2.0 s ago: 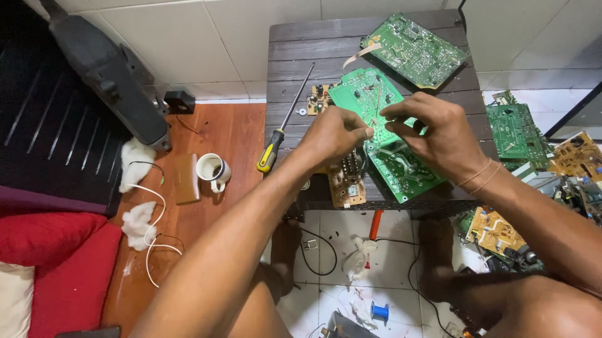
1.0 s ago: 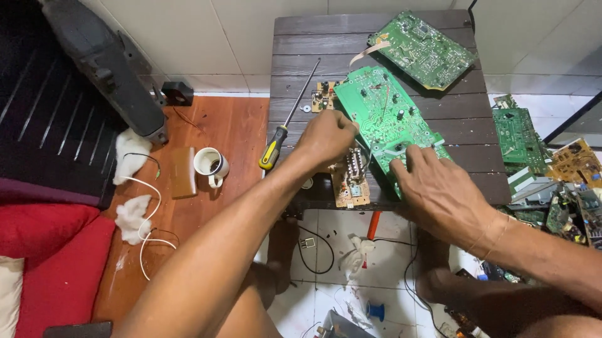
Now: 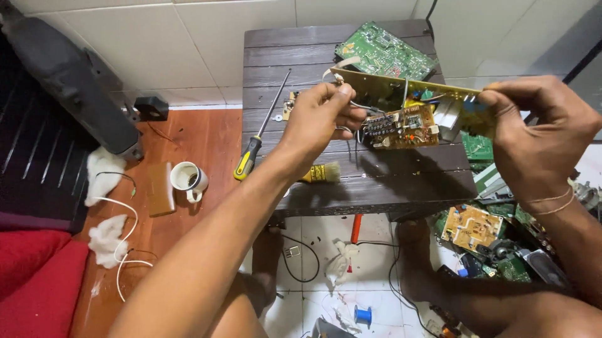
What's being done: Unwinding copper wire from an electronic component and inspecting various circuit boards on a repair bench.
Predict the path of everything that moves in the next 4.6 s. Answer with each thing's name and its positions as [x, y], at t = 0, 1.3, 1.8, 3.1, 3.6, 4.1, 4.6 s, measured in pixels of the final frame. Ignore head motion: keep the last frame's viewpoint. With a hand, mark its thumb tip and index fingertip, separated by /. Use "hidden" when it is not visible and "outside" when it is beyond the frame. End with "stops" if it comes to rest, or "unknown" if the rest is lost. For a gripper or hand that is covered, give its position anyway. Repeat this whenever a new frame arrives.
large orange and green circuit board with yellow transformer: [419, 101] [450, 119] [422, 112] [402, 123] stops
small narrow green and orange circuit board: [401, 129] [397, 93] [366, 93] [344, 92] [339, 89] [337, 92] [343, 94]
thin grey cable with white connector: [350, 97] hidden hidden hidden hidden [359, 87] [372, 103]
left hand: [346, 89]/[355, 103] [379, 102]/[373, 123] [353, 82]/[367, 101] [334, 84]/[346, 106] [329, 85]/[340, 103] [326, 91]/[334, 111] [331, 96]/[340, 120]
right hand: [485, 91]/[495, 87] [540, 55]/[530, 60] [469, 22]/[472, 45] [368, 105]/[371, 97] [363, 97]/[361, 93] [367, 87]/[370, 83] [368, 87]/[368, 89]

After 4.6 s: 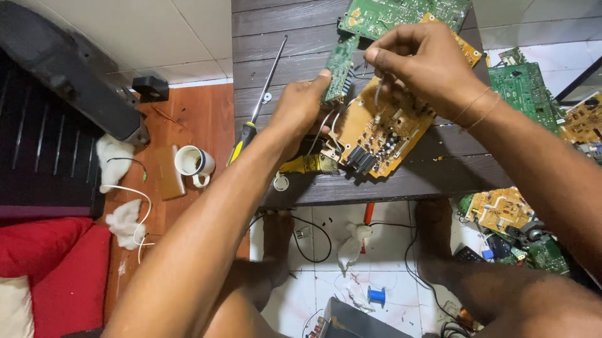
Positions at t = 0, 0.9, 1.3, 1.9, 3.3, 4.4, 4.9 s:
small narrow green and orange circuit board: [340, 69] [351, 87] [332, 100] stops
thin grey cable with white connector: [376, 80] [391, 112] [419, 120] [419, 117] hidden hidden hidden
left hand: [326, 73]/[339, 101] [351, 96]/[323, 79] [392, 111]/[390, 107] [385, 113]/[386, 110] [390, 97]/[388, 89] [391, 94]/[388, 88] [383, 98]/[386, 89]
right hand: [370, 59]/[370, 62] [431, 116]/[431, 108] [443, 123]/[437, 115] [435, 124]/[434, 119] [417, 121]/[419, 112] [424, 122]/[413, 112] [423, 113]/[415, 111]

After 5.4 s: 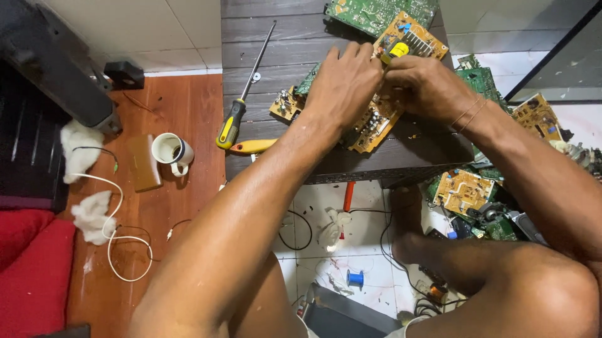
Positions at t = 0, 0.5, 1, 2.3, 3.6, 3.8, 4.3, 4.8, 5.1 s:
large orange and green circuit board with yellow transformer: [388, 83] [388, 83] [388, 83] [388, 83] [399, 101] [402, 98] [410, 85] [419, 57] [420, 72]
small narrow green and orange circuit board: [308, 82] [308, 82] [308, 82] [308, 82] [308, 82] [308, 82] [339, 122] [361, 124] [361, 124]
thin grey cable with white connector: hidden hidden hidden hidden [342, 43] [338, 43] [331, 52] [355, 44] [358, 57]
left hand: [362, 81]/[363, 71] [361, 82]/[360, 75] [353, 84]/[358, 76] [379, 96]/[382, 84] [336, 62]/[335, 65] [335, 65]/[332, 69] [336, 77]/[338, 76] [361, 69]/[359, 74] [374, 57]/[377, 58]
right hand: [393, 92]/[386, 92] [386, 99]/[372, 91] [399, 95]/[392, 92] [412, 108]/[406, 105] [410, 112]/[409, 80] [401, 98]/[412, 79] [426, 65]/[419, 56] [444, 23]/[428, 13] [435, 40]/[412, 33]

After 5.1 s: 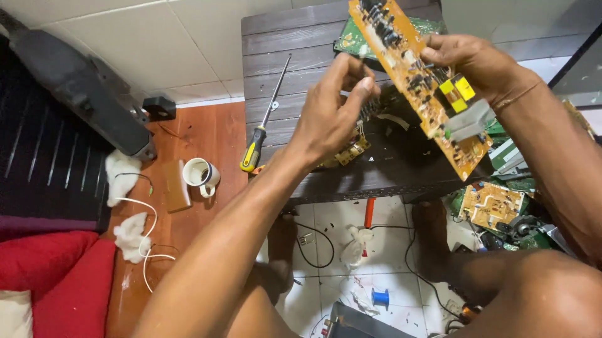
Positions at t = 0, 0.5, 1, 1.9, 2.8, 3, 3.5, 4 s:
large orange and green circuit board with yellow transformer: [423, 84] [410, 92] [402, 97] [389, 99] [384, 104] [382, 103] [380, 104] [378, 107]
thin grey cable with white connector: [356, 80] [364, 96] [367, 86] [348, 99] [343, 98] [342, 99] stops
left hand: [367, 80]/[370, 81] [362, 101]/[360, 107] [363, 90]/[372, 97] [347, 106]/[342, 105] [337, 106]/[335, 104] stops
right hand: [429, 57]/[407, 53] [427, 68]/[411, 61] [418, 72]/[406, 72] [407, 76]/[394, 63] [392, 82]/[385, 68] [391, 84]/[380, 61] [383, 83]/[373, 72] [377, 85]/[370, 64]

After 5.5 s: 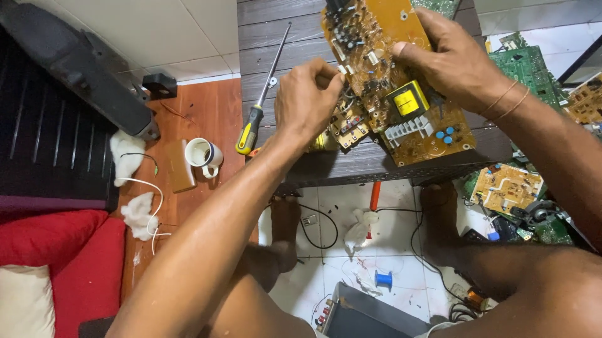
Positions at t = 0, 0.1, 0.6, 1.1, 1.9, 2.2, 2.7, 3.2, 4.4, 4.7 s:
large orange and green circuit board with yellow transformer: [395, 75] [398, 74] [394, 72] [394, 73] [393, 74] [392, 74] [391, 75] [388, 77] [401, 81] [411, 81]
thin grey cable with white connector: [341, 70] [340, 73] [344, 70] [346, 69] [345, 70] [345, 70] [345, 71] [342, 72] [351, 83] [372, 91]
left hand: [336, 78]/[337, 81] [335, 81]/[335, 83] [337, 80]/[338, 81] [340, 78]/[339, 78] [339, 78]/[339, 79] [338, 78]/[339, 79] [336, 80]/[338, 82] [334, 82]/[336, 85] [346, 89]/[341, 93] [367, 100]/[364, 102]
right hand: [399, 49]/[392, 23] [402, 49]/[394, 20] [402, 46]/[392, 26] [402, 46]/[392, 25] [400, 47]/[390, 29] [398, 47]/[389, 31] [397, 48]/[388, 28] [395, 50]/[383, 22] [404, 54]/[396, 42] [420, 54]/[405, 33]

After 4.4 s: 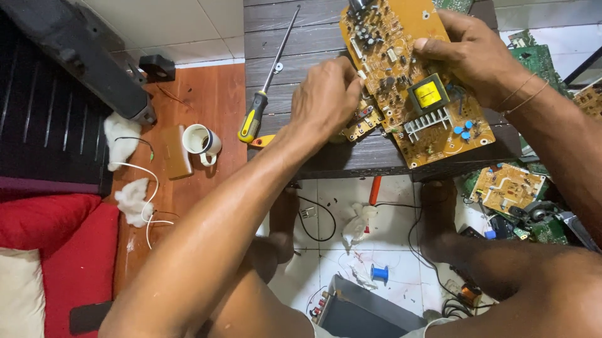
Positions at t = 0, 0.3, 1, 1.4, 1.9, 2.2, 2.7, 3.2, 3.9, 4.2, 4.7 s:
large orange and green circuit board with yellow transformer: [414, 75] [422, 76] [414, 79] [411, 78] [402, 87] [398, 88] [397, 89] [396, 91] [394, 92] stops
thin grey cable with white connector: [361, 75] [383, 85] [381, 75] [383, 73] [372, 76] [371, 73] [369, 74] [369, 75] [368, 78] stops
left hand: [356, 81]/[351, 85] [377, 93]/[374, 96] [377, 81]/[371, 94] [383, 75]/[368, 86] [368, 79]/[362, 83] [366, 77]/[359, 86] [364, 79]/[357, 89] [362, 79]/[356, 91] [362, 87]/[366, 89] stops
right hand: [419, 47]/[411, 35] [434, 49]/[420, 26] [428, 55]/[417, 42] [426, 56]/[415, 35] [406, 61]/[398, 30] [402, 59]/[396, 43] [399, 60]/[400, 51] [397, 62]/[401, 56] [390, 64]/[395, 61] [391, 65]/[393, 59] [390, 68]/[387, 45]

